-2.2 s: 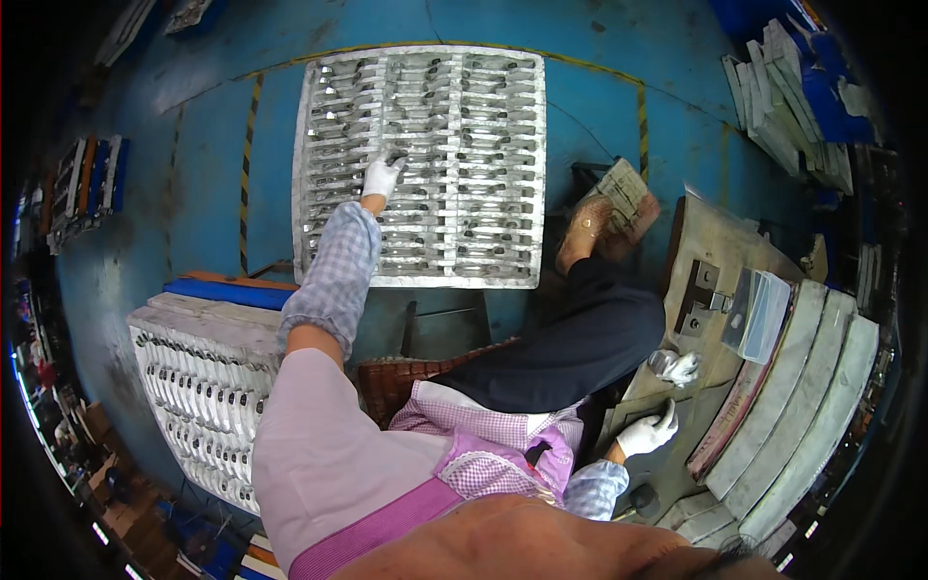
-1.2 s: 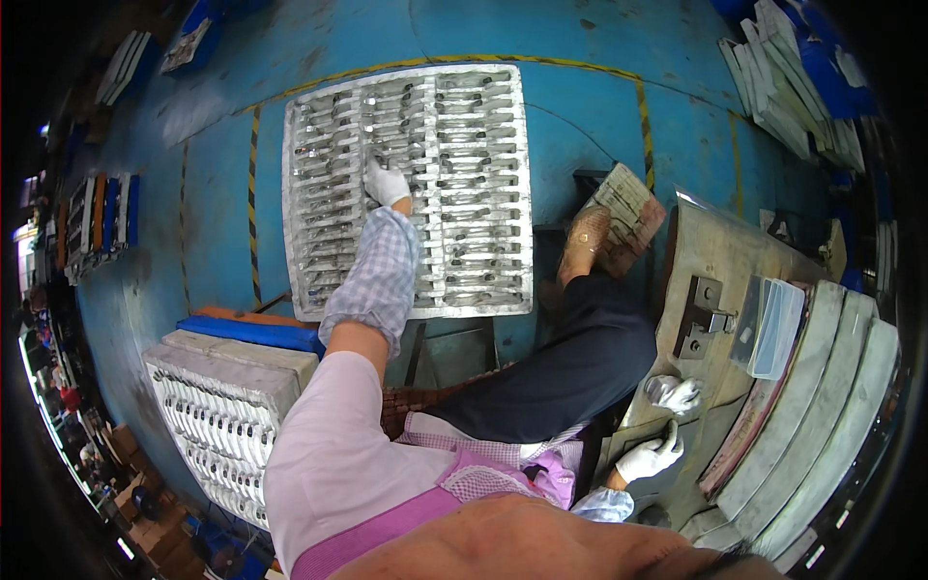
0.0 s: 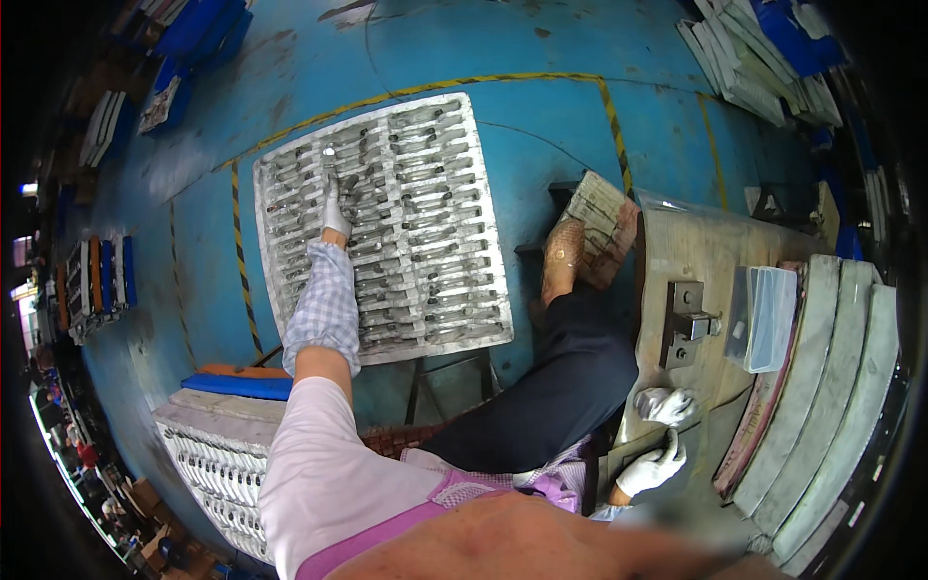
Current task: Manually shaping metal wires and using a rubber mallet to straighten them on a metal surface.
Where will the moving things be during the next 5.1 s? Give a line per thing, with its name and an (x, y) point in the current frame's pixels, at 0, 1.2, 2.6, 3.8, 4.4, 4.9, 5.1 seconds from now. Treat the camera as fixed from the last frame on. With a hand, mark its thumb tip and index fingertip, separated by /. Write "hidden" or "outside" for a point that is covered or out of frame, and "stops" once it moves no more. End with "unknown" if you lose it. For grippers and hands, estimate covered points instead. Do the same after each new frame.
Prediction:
bent metal wire: hidden hidden (348, 175) hidden (320, 139) (446, 216) (610, 391)
bent metal wire: hidden hidden (349, 175) hidden (318, 138) (433, 197) (595, 362)
bent metal wire: hidden hidden hidden hidden (323, 141) (456, 230) (626, 422)
bent metal wire: (331, 162) (666, 444) (701, 430) stops
bent metal wire: (331, 162) (663, 473) (706, 448) (706, 448) (706, 448) (716, 454) (713, 453)
pair of bent metal wires: (331, 162) (669, 429) (699, 404) stops
left hand: (335, 178)/(347, 175) (715, 459)/(703, 454) (350, 177)/(345, 172) (353, 136)/(347, 134) (312, 126)/(306, 128) (443, 174)/(458, 151) (666, 356)/(663, 336)
right hand: (666, 453)/(675, 433) (678, 457)/(671, 436) (673, 436)/(685, 425) (674, 443)/(685, 427) (670, 443)/(680, 432) (688, 456)/(695, 453) (689, 454)/(695, 450)

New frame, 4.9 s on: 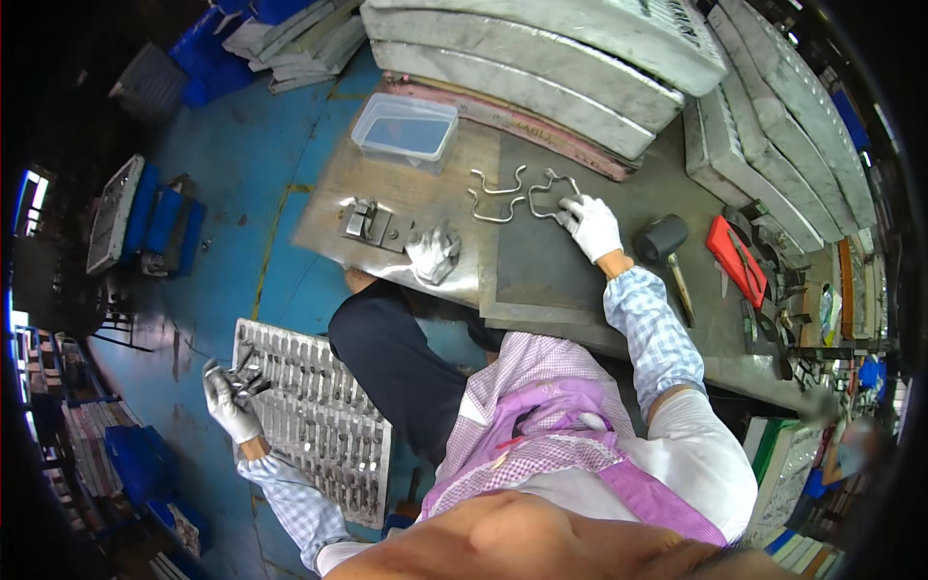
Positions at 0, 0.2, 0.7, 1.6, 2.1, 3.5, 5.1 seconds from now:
black rubber mallet: (664, 249) (664, 249) (664, 249) (656, 248) (664, 255) (697, 269) (644, 238)
curved flat metal gauge: hidden hidden (636, 277) (636, 277) (636, 277) (589, 290) (606, 277)
bent metal wire: (241, 381) (324, 338) (580, 235) (570, 245) (598, 256) (594, 320) (579, 266)
bent metal wire: (241, 381) (315, 336) (533, 236) hidden hidden (518, 257) (573, 294)
bent metal wire: (241, 381) (316, 336) (520, 235) (487, 254) stops
left hand: (215, 376)/(214, 363) (273, 307)/(286, 294) (550, 281)/(569, 267) (543, 256)/(539, 248) (576, 255)/(560, 253) (568, 282)/(565, 281) (561, 268)/(581, 282)
right hand: (564, 216)/(566, 206) (571, 212)/(571, 203) (603, 230)/(602, 215) (655, 274)/(673, 261) (661, 262)/(653, 275) (584, 300)/(590, 258) (599, 281)/(604, 256)

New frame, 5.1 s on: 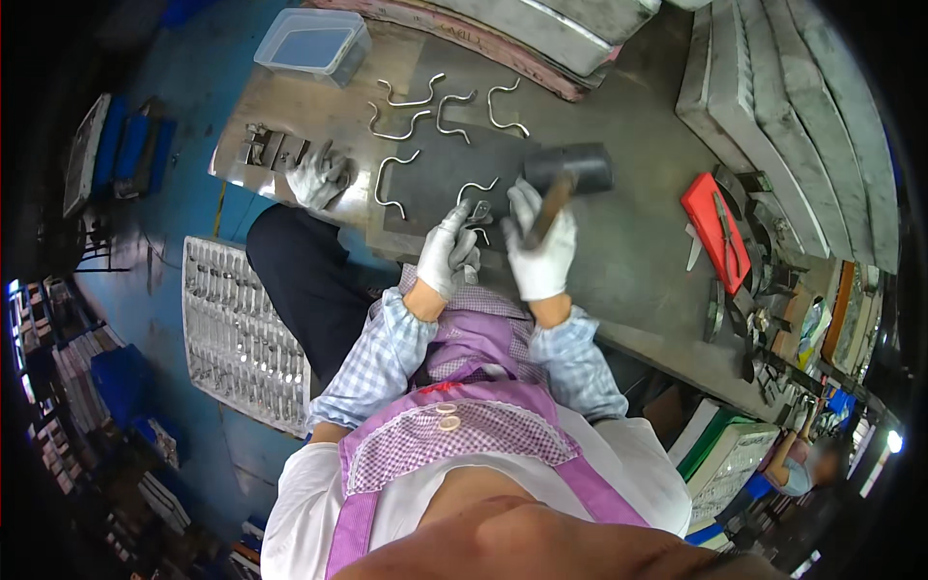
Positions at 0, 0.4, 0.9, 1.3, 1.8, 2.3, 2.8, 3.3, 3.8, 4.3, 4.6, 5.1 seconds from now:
black rubber mallet: (564, 178) (612, 185) (612, 185) (616, 184) (559, 165) (609, 199) (611, 209) (611, 209) (616, 205) (563, 177) (552, 152) (608, 212)
curved flat metal gauge: (519, 217) (521, 211) (479, 239) (510, 223) (510, 223) (510, 223) (490, 221) (497, 214) (511, 232) stops
bent metal wire: (473, 232) (474, 236) (457, 278) (433, 178) (462, 182) (462, 188) (466, 267) (444, 229) (429, 196) (451, 187) (458, 176) (462, 230)
left hand: (458, 200)/(488, 218) (459, 209)/(487, 222) (444, 225)/(452, 220) (446, 161)/(430, 163) (461, 199)/(450, 184) (464, 194)/(465, 194) (447, 216)/(462, 228) (441, 202)/(438, 199) (426, 200)/(413, 189) (450, 200)/(441, 185) (452, 198)/(449, 179) (463, 197)/(470, 208)
right hand: (512, 221)/(518, 192) (502, 236)/(527, 200) (462, 246)/(475, 197) (625, 207)/(630, 172) (570, 187)/(560, 209) (599, 229)/(613, 212) (483, 237)/(509, 192) (486, 234)/(499, 191) (601, 233)/(631, 227) (575, 189)/(559, 214) (511, 216)/(522, 227) (551, 235)/(572, 208)

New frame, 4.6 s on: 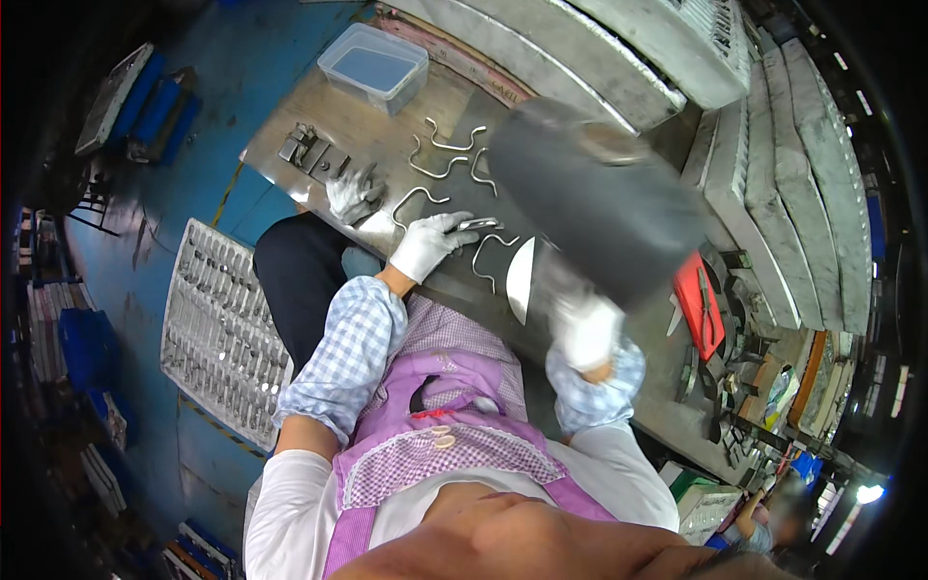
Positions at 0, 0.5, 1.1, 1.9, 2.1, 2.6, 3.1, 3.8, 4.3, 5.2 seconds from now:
black rubber mallet: (592, 210) (608, 271) (608, 271) (608, 271) (608, 271) (608, 271) (609, 272) (577, 248) (614, 258) (614, 258)
curved flat metal gauge: (519, 280) (519, 280) (524, 263) (485, 274) (486, 280) (476, 276) (527, 274) (527, 274) (527, 261) (494, 265)
bent metal wire: (477, 223) (475, 271) (481, 282) (456, 311) (458, 310) (451, 303) (452, 236) stops
bent metal wire: (400, 203) (400, 203) (400, 203) (400, 203) (400, 203) (400, 203) (410, 193) (430, 220) (418, 210) (464, 292)
left hand: (470, 242)/(468, 224) (484, 241)/(485, 253) (472, 253)/(495, 270) (455, 260)/(464, 259) (451, 262)/(458, 261) (451, 254)/(452, 252) (412, 199)/(402, 192) (426, 222)/(422, 219) (423, 210)/(413, 209) (448, 243)/(452, 252)
right hand: (542, 258)/(544, 271) (551, 288)/(573, 266) (511, 276)/(550, 241) (474, 281)/(499, 239) (473, 281)/(495, 240) (466, 280)/(484, 237) (598, 305)/(616, 300) (574, 265)/(579, 259) (514, 264)/(547, 240) (483, 276)/(506, 236)

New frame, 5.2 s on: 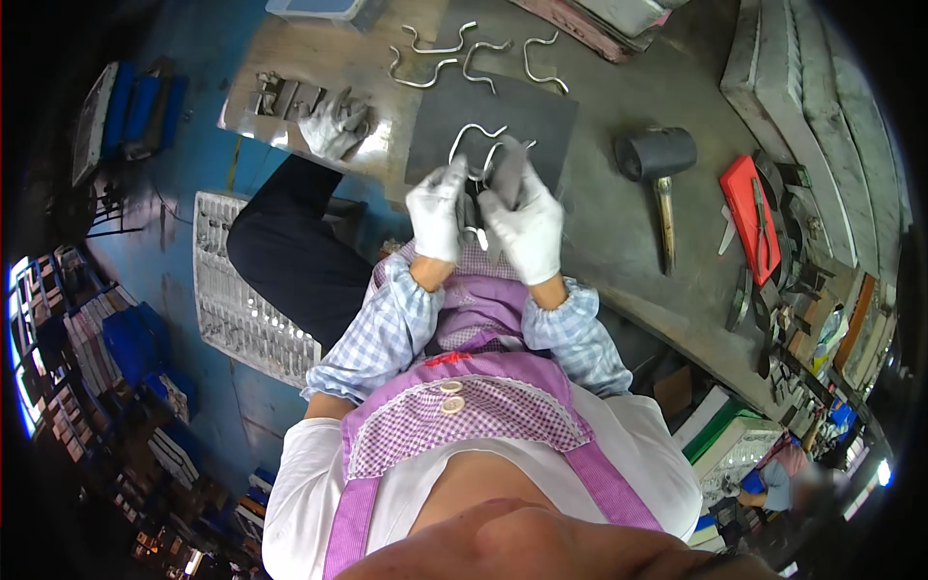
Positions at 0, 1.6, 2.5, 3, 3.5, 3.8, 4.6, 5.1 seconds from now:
black rubber mallet: (657, 164) (507, 88) (665, 161) stops
curved flat metal gauge: (506, 181) (563, 209) (514, 183) (568, 173) (575, 191) stops
bent metal wire: (490, 155) (490, 155) (490, 155) (490, 155) (472, 202) (457, 188) (384, 190) (177, 330)
bent metal wire: (455, 142) (455, 142) (455, 142) (455, 142) (471, 197) (475, 181) (412, 180) (207, 304)
bent metal wire: (473, 217) (414, 144) (414, 144) (414, 144) (346, 173) (225, 316) hidden hidden
bent metal wire: (467, 61) (435, 97) (485, 237) (419, 170) (327, 187) (225, 316) (249, 308) hidden
left hand: (450, 160)/(459, 170) (443, 107)/(435, 107) (479, 178)/(488, 182) (421, 160)/(429, 149) (343, 191)/(330, 175) (236, 305)/(230, 307) (259, 306)/(257, 303) (233, 289)/(265, 261)
right hand: (495, 195)/(518, 145) (545, 135)/(542, 112) (506, 202)/(528, 147) (547, 181)/(566, 148) (515, 197)/(509, 180) (514, 199)/(511, 184) (479, 181)/(468, 186) (237, 280)/(236, 284)

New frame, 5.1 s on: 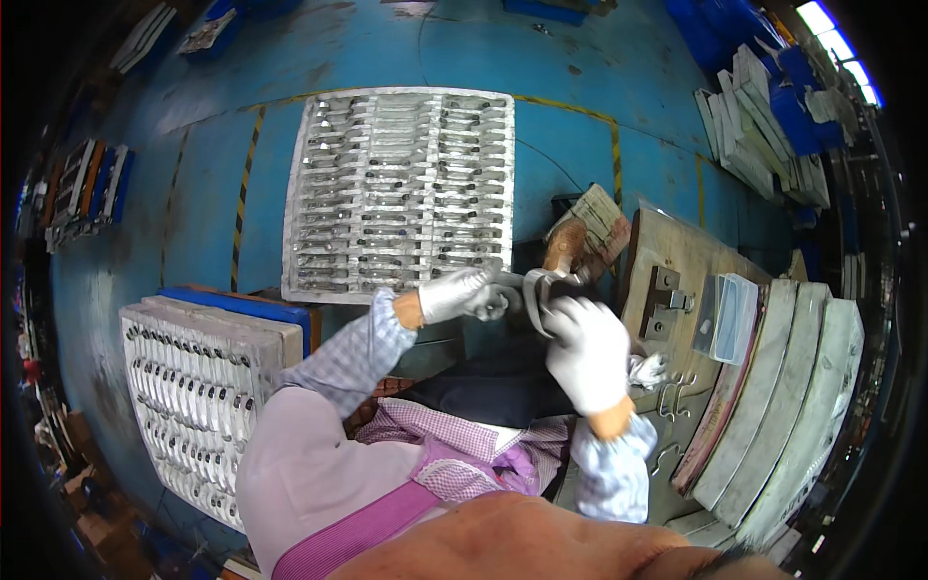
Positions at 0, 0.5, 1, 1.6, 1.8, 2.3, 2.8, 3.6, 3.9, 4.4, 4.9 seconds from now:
bent metal wire: (544, 296) (411, 169) (390, 132) (373, 126) hidden hidden hidden hidden hidden hidden hidden
bent metal wire: (534, 296) (411, 169) (390, 132) hidden hidden hidden hidden hidden hidden hidden hidden
left hand: (494, 262)/(515, 286) (414, 180)/(411, 165) (388, 133)/(381, 131) (374, 129)/(367, 123) (393, 169)/(389, 163) (434, 307)/(435, 303) (409, 304)/(410, 297) (404, 322)/(402, 316) (401, 331)/(399, 326) (417, 336)/(414, 332) (436, 334)/(431, 331)
right hand: (559, 337)/(556, 336) (636, 366)/(635, 338) (634, 454)/(636, 439) (617, 465)/(618, 449) (601, 488)/(606, 475) (547, 522)/(547, 520) (561, 509)/(560, 508) (560, 505)/(560, 507) (560, 506)/(560, 507) (515, 515)/(514, 513) (454, 480)/(451, 477)

